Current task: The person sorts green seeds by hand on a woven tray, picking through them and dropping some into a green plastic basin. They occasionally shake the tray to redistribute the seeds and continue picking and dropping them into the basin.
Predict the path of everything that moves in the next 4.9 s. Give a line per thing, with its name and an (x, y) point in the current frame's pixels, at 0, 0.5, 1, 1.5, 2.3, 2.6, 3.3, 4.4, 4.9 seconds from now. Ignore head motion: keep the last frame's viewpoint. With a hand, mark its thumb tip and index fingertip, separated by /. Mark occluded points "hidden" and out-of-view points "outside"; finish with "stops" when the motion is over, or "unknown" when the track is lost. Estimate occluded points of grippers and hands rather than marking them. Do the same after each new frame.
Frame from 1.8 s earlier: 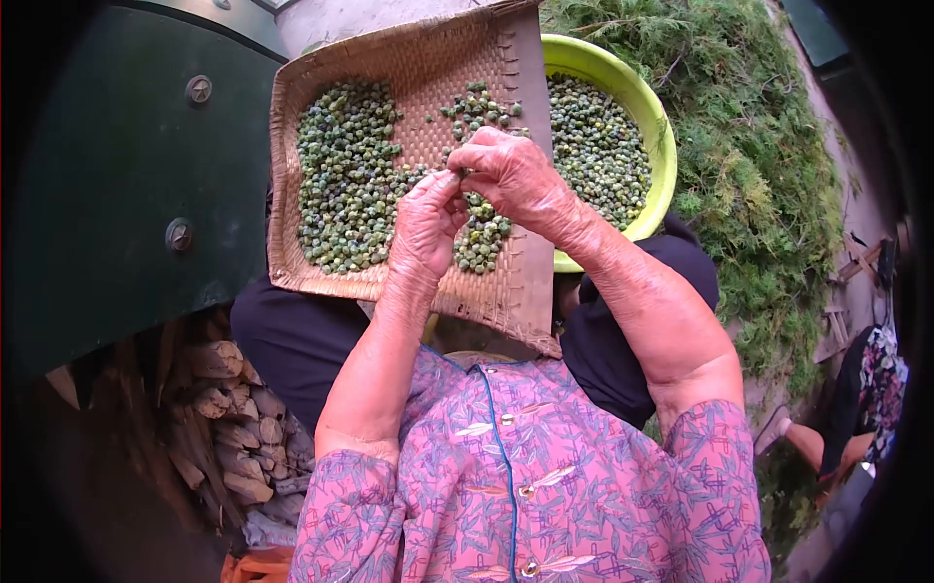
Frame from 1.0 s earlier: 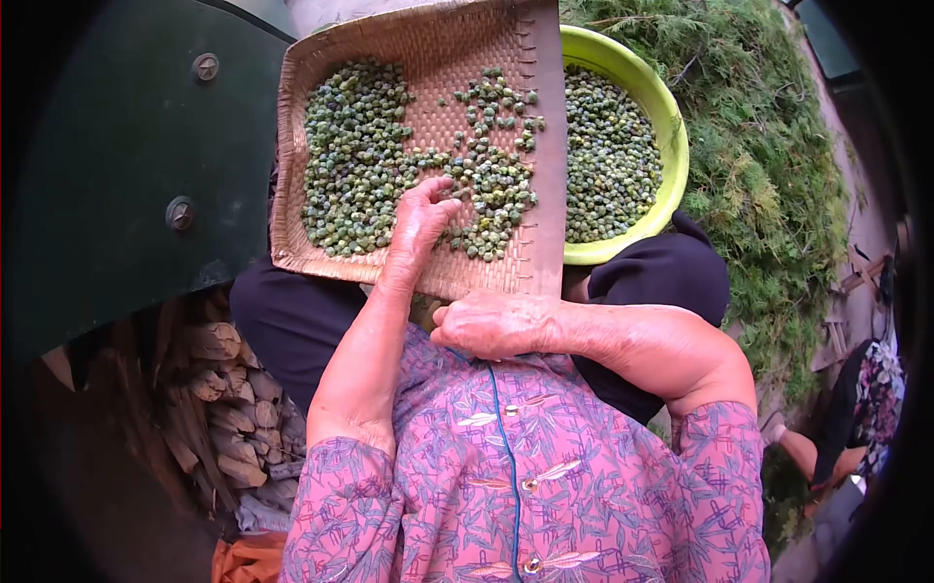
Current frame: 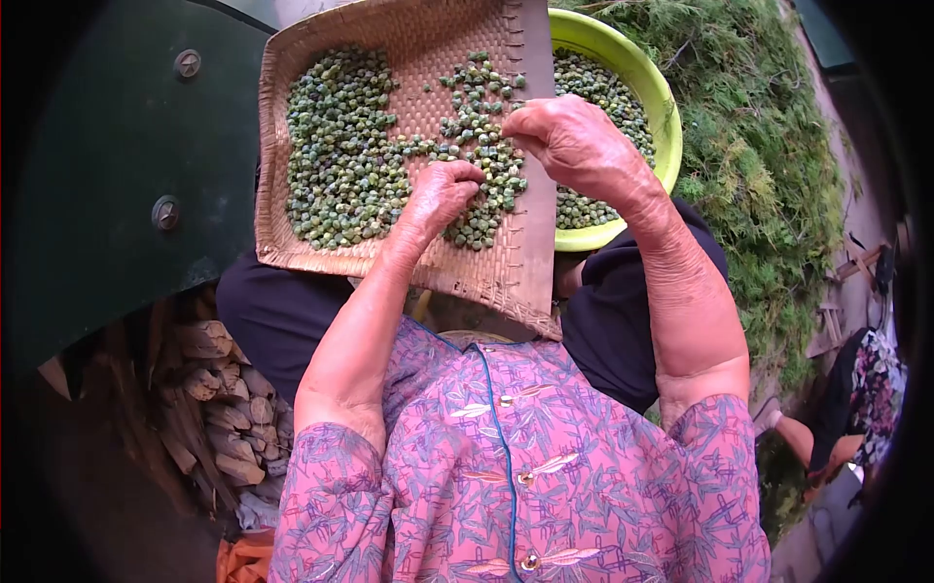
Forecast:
left hand: (471, 185)/(481, 171) (456, 183)/(463, 159) (451, 192)/(461, 165) (411, 224)/(414, 201) (374, 212)/(381, 192) (392, 208)/(397, 189) (421, 191)/(416, 185) (422, 192)/(432, 196) (409, 309)/(412, 303)
right hand: (522, 143)/(517, 134) (520, 133)/(515, 121) (520, 127)/(519, 121) (522, 131)/(515, 122) (520, 135)/(515, 126) (521, 140)/(513, 125) (518, 135)/(513, 129) (466, 198)/(455, 182) (482, 203)/(478, 180)

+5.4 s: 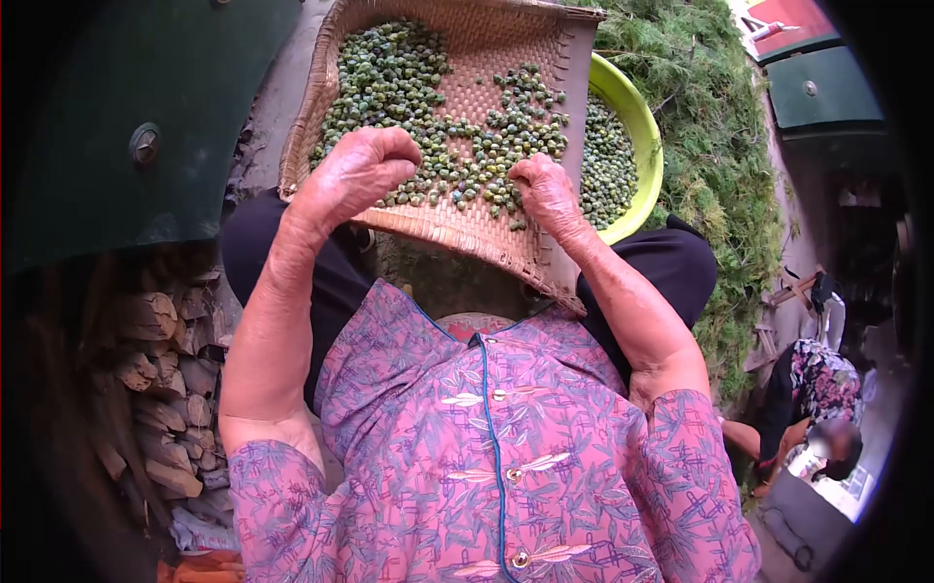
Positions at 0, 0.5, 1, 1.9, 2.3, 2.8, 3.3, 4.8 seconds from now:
left hand: (412, 172)/(414, 167) (415, 162)/(416, 158) (415, 168)/(418, 160) (415, 159)/(418, 150) (412, 159)/(414, 151) (417, 177)/(418, 167) (430, 211)/(423, 204) (427, 205)/(422, 197)
right hand: (518, 181)/(514, 177) (525, 183)/(520, 179) (515, 199)/(514, 196) (506, 183)/(503, 179) (504, 182)/(502, 177) (509, 184)/(507, 180) (504, 222)/(506, 219) (478, 193)/(475, 186)

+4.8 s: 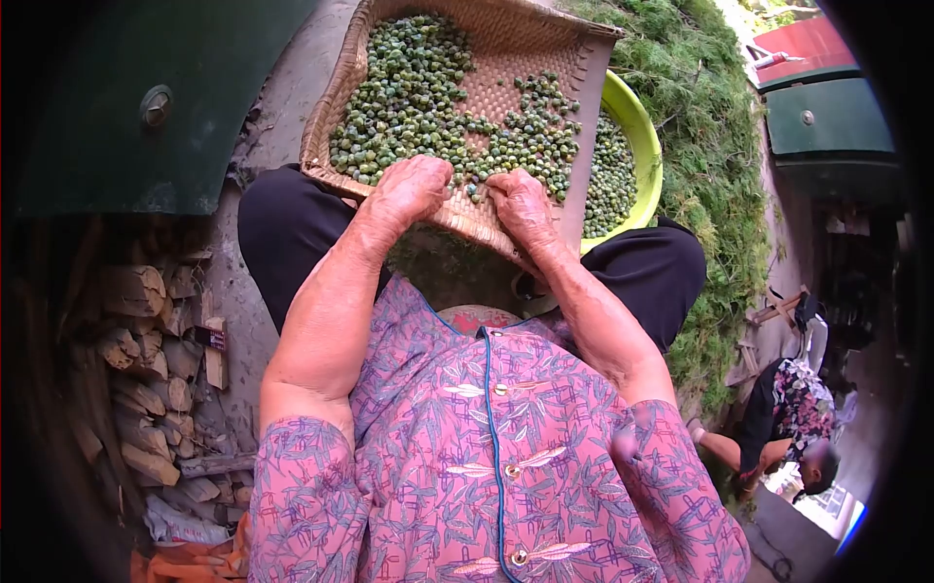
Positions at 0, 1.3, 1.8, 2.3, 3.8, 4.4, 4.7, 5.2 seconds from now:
right hand: (493, 188)/(490, 182) (501, 232)/(503, 229) (489, 205)/(486, 199) (480, 193)/(483, 193) (483, 199)/(478, 196) (506, 231)/(506, 227) (504, 277)/(497, 269) (501, 205)/(498, 201)

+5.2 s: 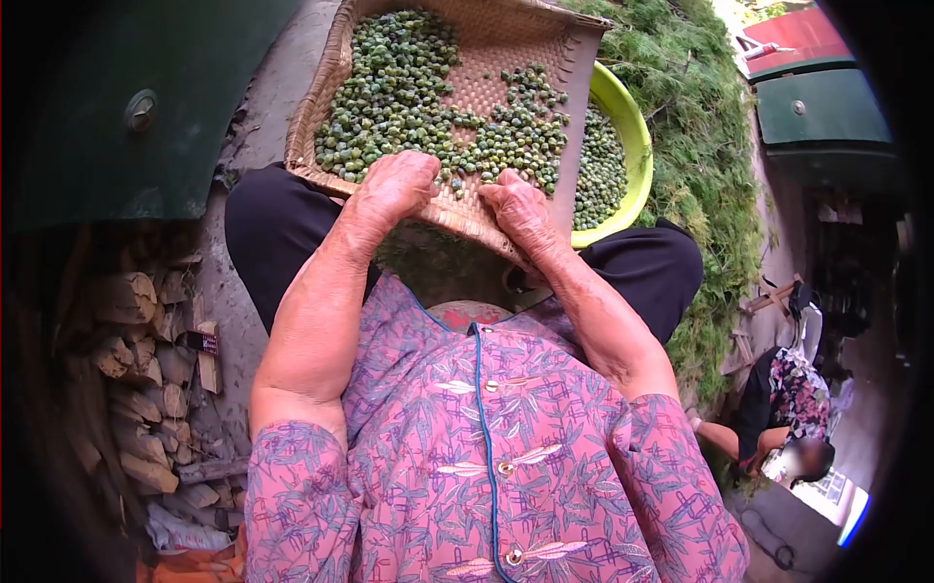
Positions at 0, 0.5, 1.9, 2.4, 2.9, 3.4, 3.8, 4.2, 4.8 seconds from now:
left hand: (432, 191)/(429, 180) (437, 192)/(426, 182) (435, 190)/(433, 175) (435, 189)/(429, 177) (432, 192)/(419, 188) (436, 190)/(418, 186) (432, 189)/(414, 187) (349, 155)/(346, 132) (312, 163)/(308, 126)
right hand: (489, 199)/(486, 195) (485, 195)/(488, 195) (492, 192)/(498, 189) (471, 295)/(466, 287) (486, 265)/(479, 256) (488, 264)/(482, 256) (492, 268)/(486, 262) (480, 284)/(472, 275) (486, 288)/(479, 281)

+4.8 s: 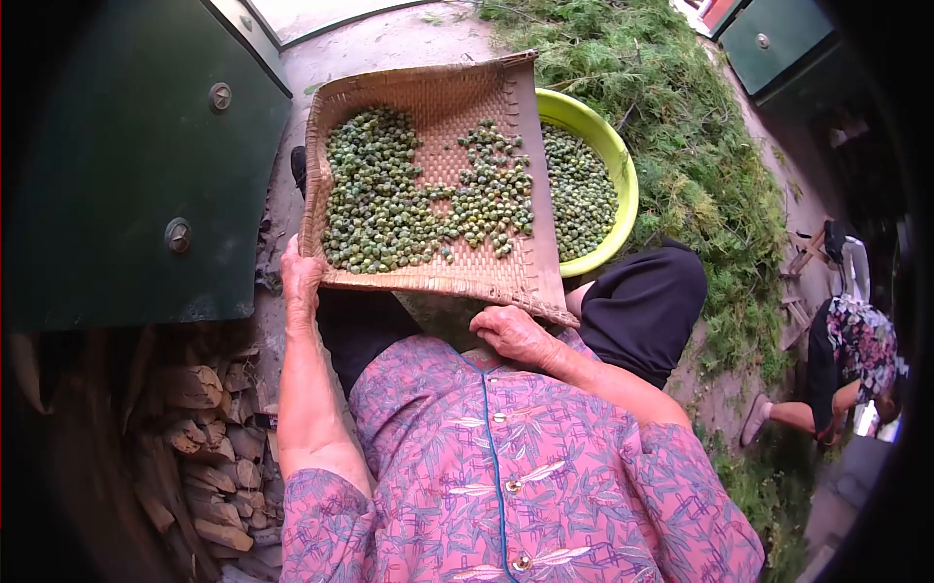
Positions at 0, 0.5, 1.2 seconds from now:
left hand: (320, 263)/(312, 233) (310, 243)/(300, 224) (311, 200)/(306, 202)
right hand: (481, 333)/(475, 329) (520, 246)/(515, 242) (455, 197)/(447, 184)

